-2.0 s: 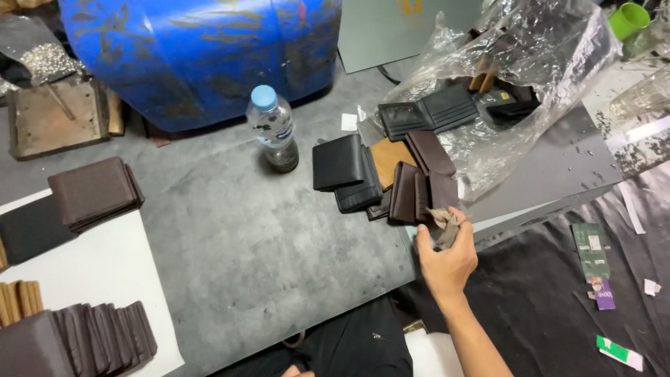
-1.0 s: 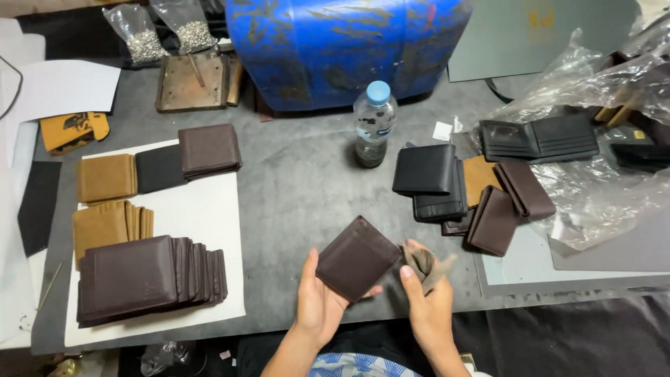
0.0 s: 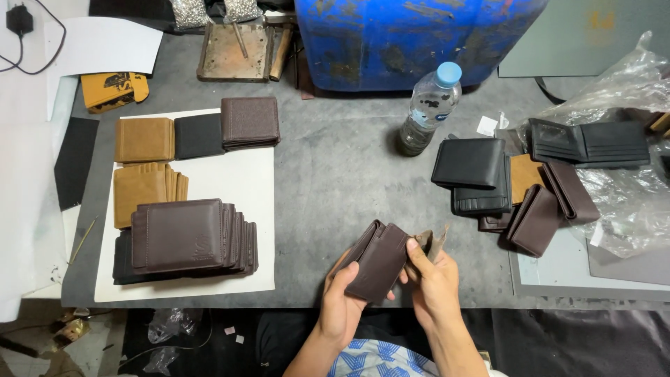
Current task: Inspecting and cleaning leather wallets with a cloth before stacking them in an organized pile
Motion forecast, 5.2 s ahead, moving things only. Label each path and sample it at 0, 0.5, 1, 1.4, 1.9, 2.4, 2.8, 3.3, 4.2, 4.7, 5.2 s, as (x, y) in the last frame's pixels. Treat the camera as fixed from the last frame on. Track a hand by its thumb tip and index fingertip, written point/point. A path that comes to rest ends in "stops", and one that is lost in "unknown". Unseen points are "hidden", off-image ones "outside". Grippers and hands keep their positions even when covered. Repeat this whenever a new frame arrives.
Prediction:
dark brown bifold wallet: (377, 263) (387, 277) (356, 231) (346, 234) stops
brown leather card holder insert: (396, 235) (439, 218) (410, 242) (377, 277) (382, 292) (371, 294) (375, 305) (372, 288) (377, 315) (363, 281) hidden
small beige cleaning cloth: (427, 249) (490, 221) (460, 241) (429, 250) (400, 260) (414, 255) (403, 267) (393, 261) (382, 282) (373, 250) (351, 260)
left hand: (360, 263)/(380, 245) (361, 267)/(386, 273) (352, 236)/(321, 213) (364, 243)/(369, 253) (381, 265)/(380, 267) (365, 264)/(365, 272) (379, 274)/(375, 280) (372, 275)/(379, 275) (381, 290)/(371, 307) (363, 264)/(378, 241) (316, 253)/(356, 226)
right hand: (410, 239)/(413, 255) (462, 214)/(467, 226) (442, 230)/(443, 238) (429, 241)/(407, 230) (396, 259)/(382, 262) (427, 247)/(397, 264) (398, 264)/(383, 278) (389, 267)/(386, 243) (386, 265)/(383, 280) (381, 266)/(379, 236) (333, 324)/(346, 248)

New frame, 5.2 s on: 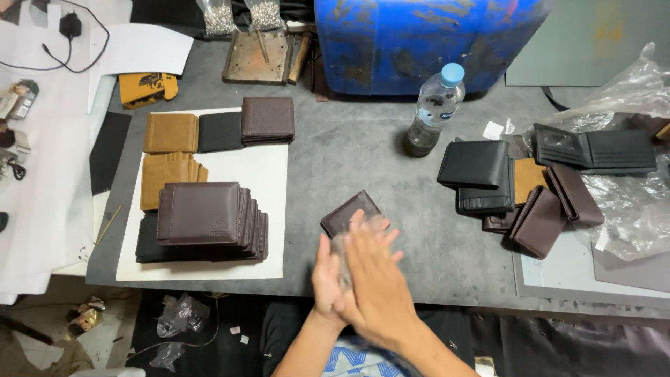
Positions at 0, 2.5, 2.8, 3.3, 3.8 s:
brown leather card holder insert: hidden (402, 219) (379, 224) (356, 253) (333, 235)
small beige cleaning cloth: (354, 243) (430, 247) (408, 259) (363, 238) (337, 253)
left hand: (321, 236)/(361, 215) (194, 361)/outside (345, 259)/(341, 219) (336, 224)/(371, 205) (291, 223)/(327, 198)
right hand: (335, 301)/(350, 234) (413, 236)/(412, 251) (389, 249)/(393, 248) (371, 271)/(377, 225) (323, 337)/(320, 267)

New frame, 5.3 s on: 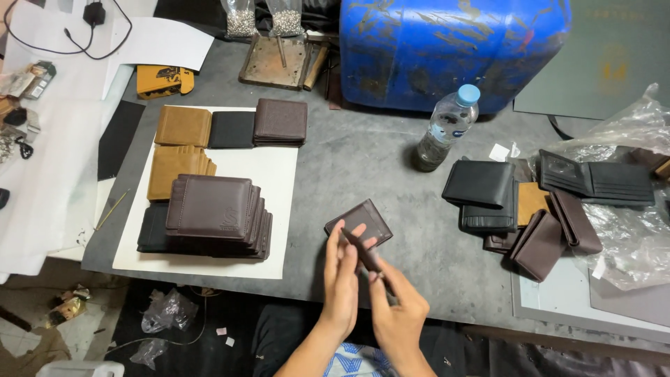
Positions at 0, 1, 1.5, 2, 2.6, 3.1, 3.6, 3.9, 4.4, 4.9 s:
dark brown bifold wallet: (360, 223) (360, 223) (367, 219) (365, 222) (386, 242) (374, 262) (353, 238) (347, 230) (358, 230) (379, 264)
brown leather card holder insert: (363, 254) (361, 262) (408, 252) (428, 241) (439, 240) stops
small beige cleaning cloth: hidden hidden (432, 276) (451, 265) (428, 290) (406, 313) (448, 265) (382, 248) (382, 229) (392, 236)
left hand: (349, 247)/(344, 223) (363, 252)/(374, 250) (377, 243)/(352, 202) (376, 247)/(354, 212) (393, 270)/(364, 220) (343, 260)/(368, 250) (314, 232)/(369, 216) (306, 239)/(385, 223) (326, 246)/(400, 235) (355, 248)/(387, 240)
right hand: (376, 275)/(377, 258) (392, 274)/(384, 261) (415, 267)/(431, 240) (436, 256)/(445, 243) (393, 268)/(389, 256) (397, 280)/(389, 267) (440, 264)/(465, 236) (347, 313)/(353, 264) (350, 311)/(344, 243) (401, 248)/(387, 222)

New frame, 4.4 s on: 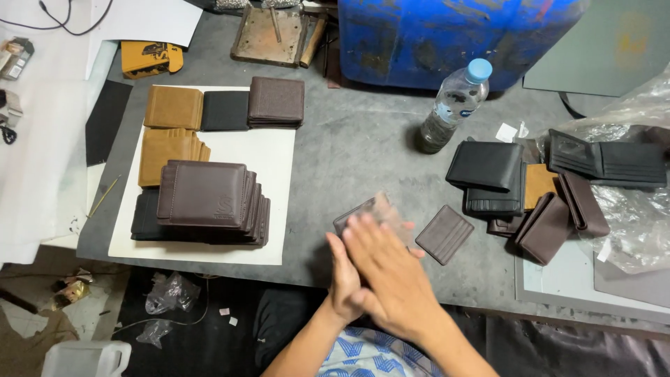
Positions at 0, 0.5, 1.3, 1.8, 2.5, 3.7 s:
dark brown bifold wallet: (361, 222) (378, 255) (422, 251) (397, 293) (374, 231) (335, 222)
small beige cleaning cloth: (385, 216) (395, 223) (471, 236) (418, 232) (326, 224) (364, 245)
left hand: (326, 234)/(404, 221) (356, 235)/(390, 226) (326, 230)/(295, 199) (391, 263)/(407, 278) (311, 221)/(363, 192) (286, 225)/(316, 185)
right hand: (352, 301)/(345, 231) (405, 236)/(390, 208) (459, 229)/(455, 225) (392, 236)/(379, 221) (330, 307)/(328, 237) (350, 288)/(349, 256)

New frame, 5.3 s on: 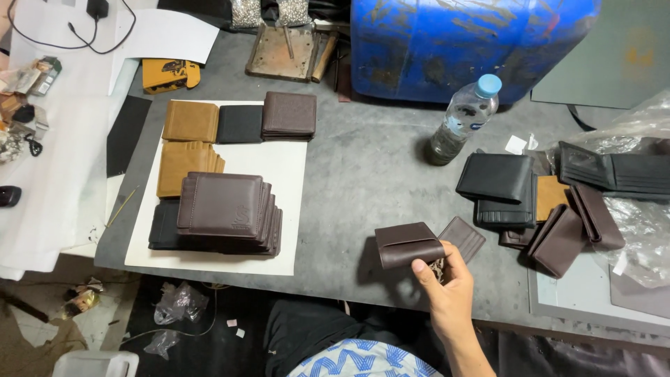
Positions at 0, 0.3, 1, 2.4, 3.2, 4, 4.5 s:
dark brown bifold wallet: (408, 245) (407, 243) (347, 259) (376, 290) (362, 274) (351, 255) (342, 235)
small beige cleaning cloth: (437, 269) (435, 273) (422, 325) (368, 263) (366, 268) (349, 291) (336, 312)
right hand: (417, 262)/(423, 255) (411, 266)/(422, 256) (433, 311)/(429, 298) (379, 271)/(371, 261) (383, 279)/(367, 273) (372, 306)/(354, 297) (368, 330)/(349, 322)

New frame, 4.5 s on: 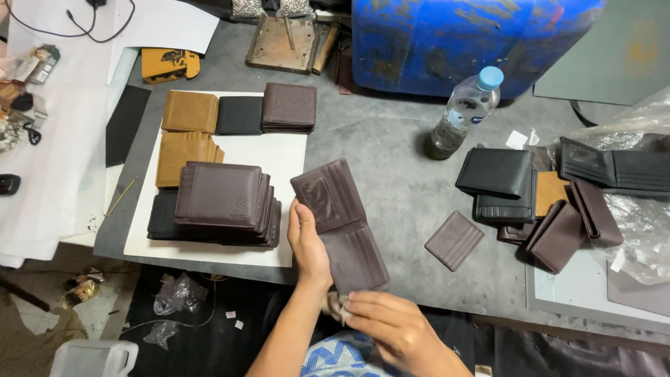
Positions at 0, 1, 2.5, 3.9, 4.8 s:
dark brown bifold wallet: (342, 228) (360, 249) (359, 248) (368, 260) (352, 245)
small beige cleaning cloth: (336, 305) (393, 279) (377, 249) (393, 219) hidden
left hand: (299, 204)/(309, 185) (378, 244)/(341, 190) (357, 240)/(350, 191) (373, 254)/(366, 212) (345, 218)/(330, 190)
right hand: (368, 323)/(348, 315) (403, 274)/(386, 260) (389, 255)/(373, 250) (393, 238)/(390, 234) (430, 260)/(427, 268)

